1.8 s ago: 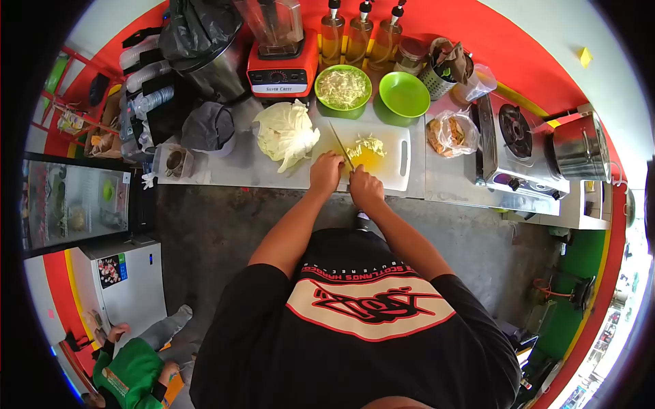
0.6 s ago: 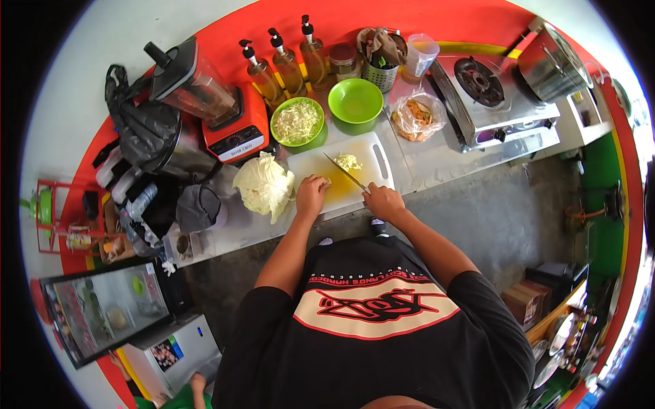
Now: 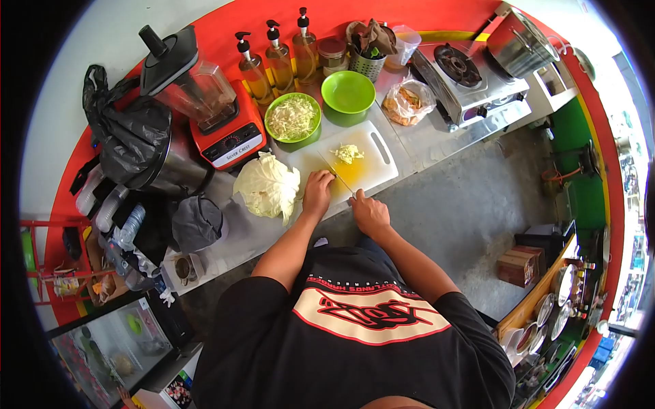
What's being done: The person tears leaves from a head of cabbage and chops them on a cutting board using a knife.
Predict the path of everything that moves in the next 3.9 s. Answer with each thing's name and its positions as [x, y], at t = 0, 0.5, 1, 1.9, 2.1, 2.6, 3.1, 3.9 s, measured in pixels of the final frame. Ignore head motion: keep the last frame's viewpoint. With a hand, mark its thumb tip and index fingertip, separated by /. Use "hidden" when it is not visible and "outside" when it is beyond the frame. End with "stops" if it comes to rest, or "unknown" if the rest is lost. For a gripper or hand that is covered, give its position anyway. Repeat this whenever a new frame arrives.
right hand: [351, 202]/[362, 200] [345, 201]/[355, 202] [344, 205]/[354, 207] [341, 204]/[351, 208] [341, 197]/[351, 199] [339, 197]/[349, 199] [338, 197]/[348, 199] [339, 203]/[349, 204]

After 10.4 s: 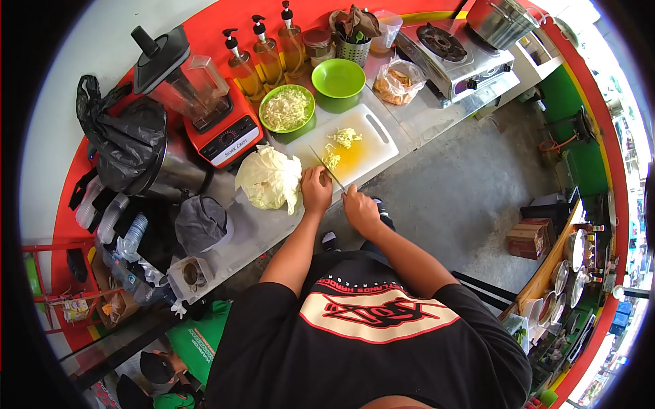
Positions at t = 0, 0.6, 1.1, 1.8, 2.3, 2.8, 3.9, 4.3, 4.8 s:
kitchen knife: [334, 177] [333, 178] [353, 161] [338, 177] [333, 170] [332, 171] [330, 173] [332, 177] [336, 170]
right hand: [341, 198]/[353, 196] [340, 196]/[352, 196] [362, 175]/[371, 178] [350, 193]/[360, 190] [340, 187]/[351, 186] [339, 189]/[350, 186] [338, 192]/[349, 191] [340, 196]/[350, 197] [345, 190]/[355, 189]

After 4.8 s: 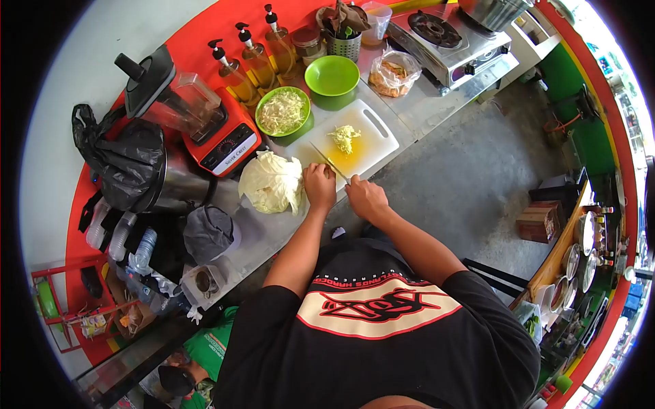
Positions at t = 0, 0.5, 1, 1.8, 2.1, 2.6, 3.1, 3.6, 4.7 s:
kitchen knife: [337, 170] [339, 173] [345, 162] [342, 159] [342, 167] [330, 154] [361, 148] [363, 166] [332, 178]
large cabbage leaf: hidden hidden hidden [285, 178] [284, 176] [298, 163] [316, 183] [327, 186] [325, 190]
left hand: [329, 169]/[327, 169] [329, 167]/[329, 167] [324, 163]/[326, 162] [290, 187]/[290, 158] [292, 182]/[292, 157] [293, 154]/[292, 137] [321, 175]/[314, 149] [327, 199]/[317, 166] [328, 196]/[311, 166]
right hand: [347, 188]/[357, 187] [348, 194]/[358, 195] [350, 178]/[359, 181] [346, 176]/[355, 179] [345, 188]/[354, 191] [317, 182]/[320, 180] [344, 170]/[344, 165] [356, 189]/[364, 192] [334, 196]/[345, 202]

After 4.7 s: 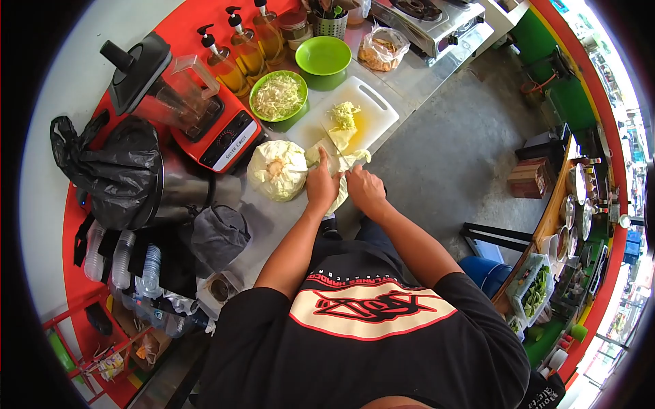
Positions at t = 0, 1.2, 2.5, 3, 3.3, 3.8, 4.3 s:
kitchen knife: [341, 155] [339, 153] [375, 149] [363, 152] [361, 155] [363, 149] [356, 142]
large cabbage leaf: [336, 169] [335, 159] [341, 142] [336, 147] [333, 147] [335, 138] [333, 143]
left hand: [340, 174]/[318, 147] [341, 163]/[316, 141] [349, 161]/[351, 146] [337, 159]/[335, 153] [334, 163]/[332, 153] [342, 146]/[341, 137] [339, 146]/[334, 139]
right hand: [347, 174]/[358, 178] [349, 170]/[359, 171] [385, 173]/[393, 180] [374, 169]/[384, 173] [374, 171]/[384, 175] [375, 165]/[386, 168] [368, 156]/[377, 158]

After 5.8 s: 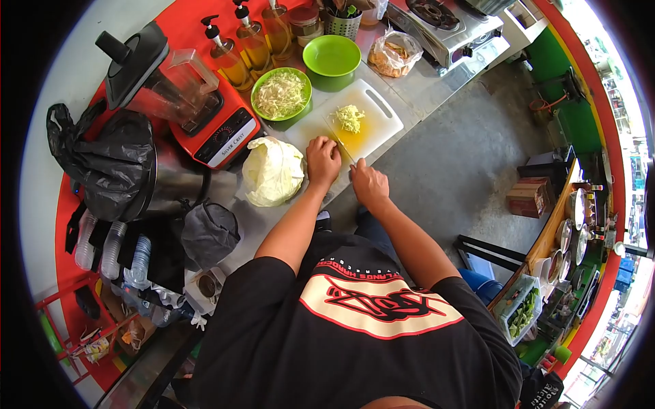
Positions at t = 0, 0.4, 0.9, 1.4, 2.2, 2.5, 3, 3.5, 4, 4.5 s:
left hand: [336, 147]/[335, 146] [336, 148]/[334, 147] [335, 147]/[334, 145] [333, 150]/[332, 146] [327, 156]/[332, 148] stops

